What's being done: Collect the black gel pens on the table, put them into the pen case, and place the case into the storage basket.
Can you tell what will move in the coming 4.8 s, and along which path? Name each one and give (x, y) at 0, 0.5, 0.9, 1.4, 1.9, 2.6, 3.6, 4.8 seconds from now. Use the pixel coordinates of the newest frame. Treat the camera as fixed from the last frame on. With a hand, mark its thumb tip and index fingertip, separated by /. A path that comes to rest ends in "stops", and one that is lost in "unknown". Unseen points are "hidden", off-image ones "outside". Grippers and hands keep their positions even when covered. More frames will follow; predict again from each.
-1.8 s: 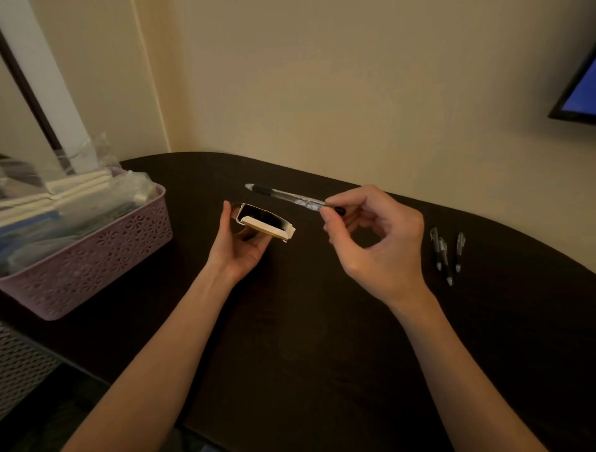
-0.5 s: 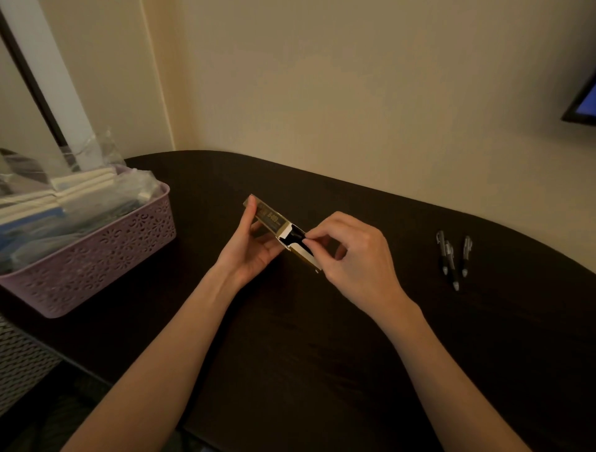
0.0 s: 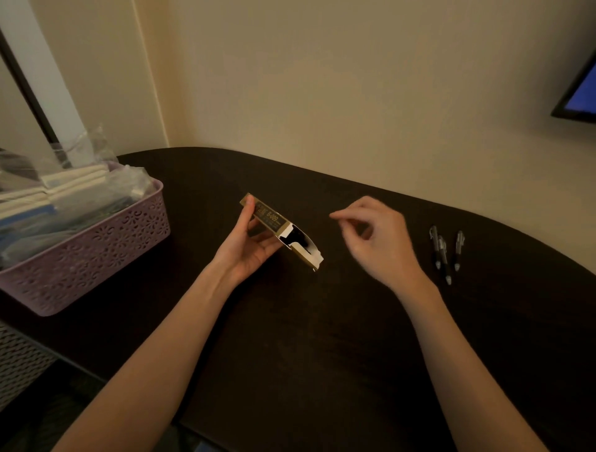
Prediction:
black gel pen: (435, 247) (435, 247) (448, 239) (392, 200) (422, 167) (349, 203) (335, 204) hidden
black and gold pen box: (279, 230) (286, 236) (286, 236) (297, 222) (287, 214) (294, 219) (296, 219) (308, 226)
left hand: (260, 200)/(269, 216) (268, 204)/(279, 220) (268, 204)/(278, 220) (276, 190)/(291, 211) (263, 187)/(289, 206) (279, 190)/(303, 208) (283, 193)/(299, 212) (288, 198)/(301, 218)
right hand: (341, 222)/(328, 211) (411, 258)/(420, 258) (423, 262)/(441, 251) (371, 222)/(394, 204) (371, 162)/(345, 180) (307, 210)/(297, 207) (316, 220)/(304, 208) (423, 257)/(449, 247)

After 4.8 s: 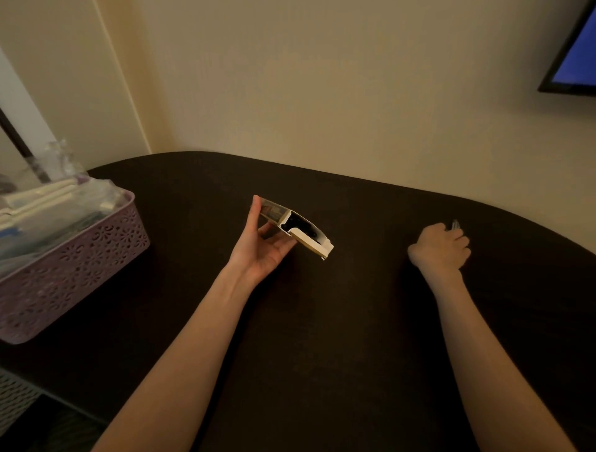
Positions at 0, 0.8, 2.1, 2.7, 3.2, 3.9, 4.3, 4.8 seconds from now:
black gel pen: hidden (389, 231) (296, 213) (293, 204) (286, 202) (289, 205) (292, 207) (294, 210)
black and gold pen box: (292, 226) (292, 227) (275, 217) (275, 216) (281, 217) (286, 218) (289, 221) (291, 223)
right hand: (414, 249)/(441, 236) (387, 237)/(402, 219) (282, 220)/(275, 186) (286, 210)/(282, 203) (297, 207)/(293, 194) (305, 214)/(292, 195) (308, 214)/(299, 195) (305, 214)/(298, 202)

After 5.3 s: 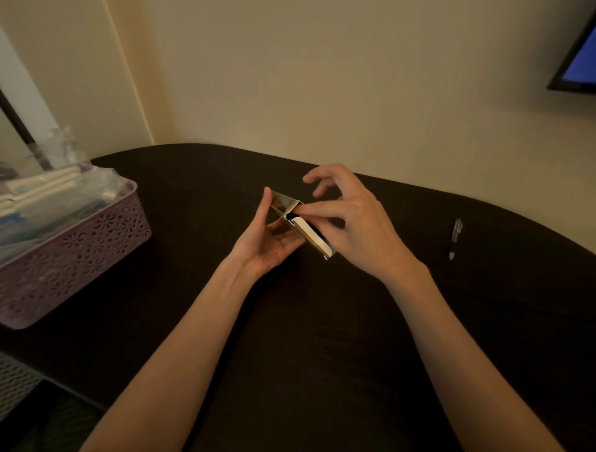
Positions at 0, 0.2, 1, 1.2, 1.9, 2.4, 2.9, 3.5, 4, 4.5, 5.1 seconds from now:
black gel pen: (454, 239) (454, 239) (380, 235) (351, 215) (352, 178) (314, 202) (302, 201) (297, 200) (297, 200) (297, 202) hidden
black and gold pen box: (297, 221) (295, 219) (298, 221) (290, 221) (278, 213) (283, 211) (287, 212) (283, 207) (288, 210) (287, 210) (294, 216)
left hand: (278, 190)/(299, 212) (275, 190)/(293, 213) (278, 191)/(297, 213) (270, 188)/(295, 212) (260, 187)/(289, 207) (263, 185)/(293, 203) (267, 186)/(290, 205) (263, 186)/(287, 205) (265, 186)/(285, 205) (263, 186)/(283, 205) (270, 187)/(290, 207)
right hand: (304, 219)/(292, 210) (340, 185)/(330, 178) (387, 242)/(393, 224) (359, 230)/(348, 214) (323, 171)/(308, 168) (298, 198)/(295, 198) (293, 207)/(301, 189) (300, 205)/(300, 195) (307, 206)/(296, 189) (306, 204)/(301, 194) (305, 207)/(302, 200)

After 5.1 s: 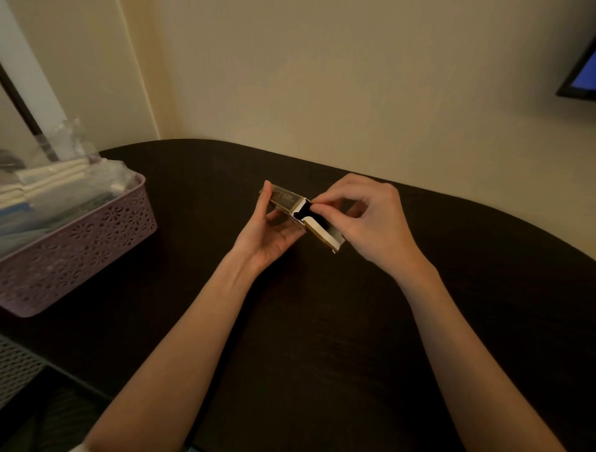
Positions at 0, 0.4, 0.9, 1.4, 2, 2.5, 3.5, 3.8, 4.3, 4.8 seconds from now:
black and gold pen box: (300, 214) (294, 207) (288, 223) (286, 238) (285, 240) (286, 240) (287, 240) (287, 240) (285, 241) (266, 234)
left hand: (278, 185)/(296, 205) (269, 185)/(291, 205) (296, 212)/(305, 234) (266, 237)/(264, 273) (257, 196)/(272, 177) (257, 183)/(276, 175) (269, 193)/(283, 183) (268, 195)/(282, 184) (266, 213)/(278, 186) (240, 261)/(242, 239)
right hand: (313, 206)/(311, 198) (330, 187)/(321, 188) (291, 254)/(288, 185) (270, 234)/(302, 192) (274, 226)/(303, 185) (287, 223)/(305, 177) (309, 203)/(319, 180) (316, 198)/(308, 184) (314, 202)/(304, 189) (270, 202)/(281, 165)

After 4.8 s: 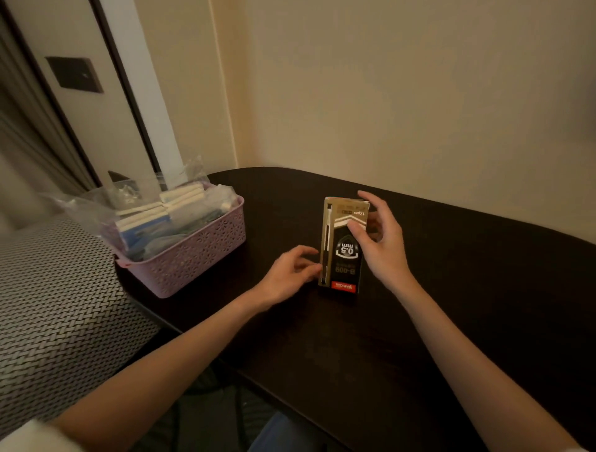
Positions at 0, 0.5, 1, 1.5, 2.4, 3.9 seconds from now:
black and gold pen box: (343, 246) (243, 194) (165, 205) (171, 222) (189, 210) (189, 210)
purple storage basket: (181, 243) (181, 243) (181, 243) (181, 243) (204, 229) (283, 167)
left hand: (318, 268)/(318, 251) (233, 229)/(210, 182) (159, 235)/(136, 201) (169, 240)/(144, 225) (192, 232)/(155, 213) (257, 156)/(243, 161)
right hand: (348, 219)/(358, 191) (272, 182)/(285, 179) (203, 197)/(191, 192) (203, 208)/(200, 199) (258, 210)/(253, 198) (317, 185)/(312, 159)

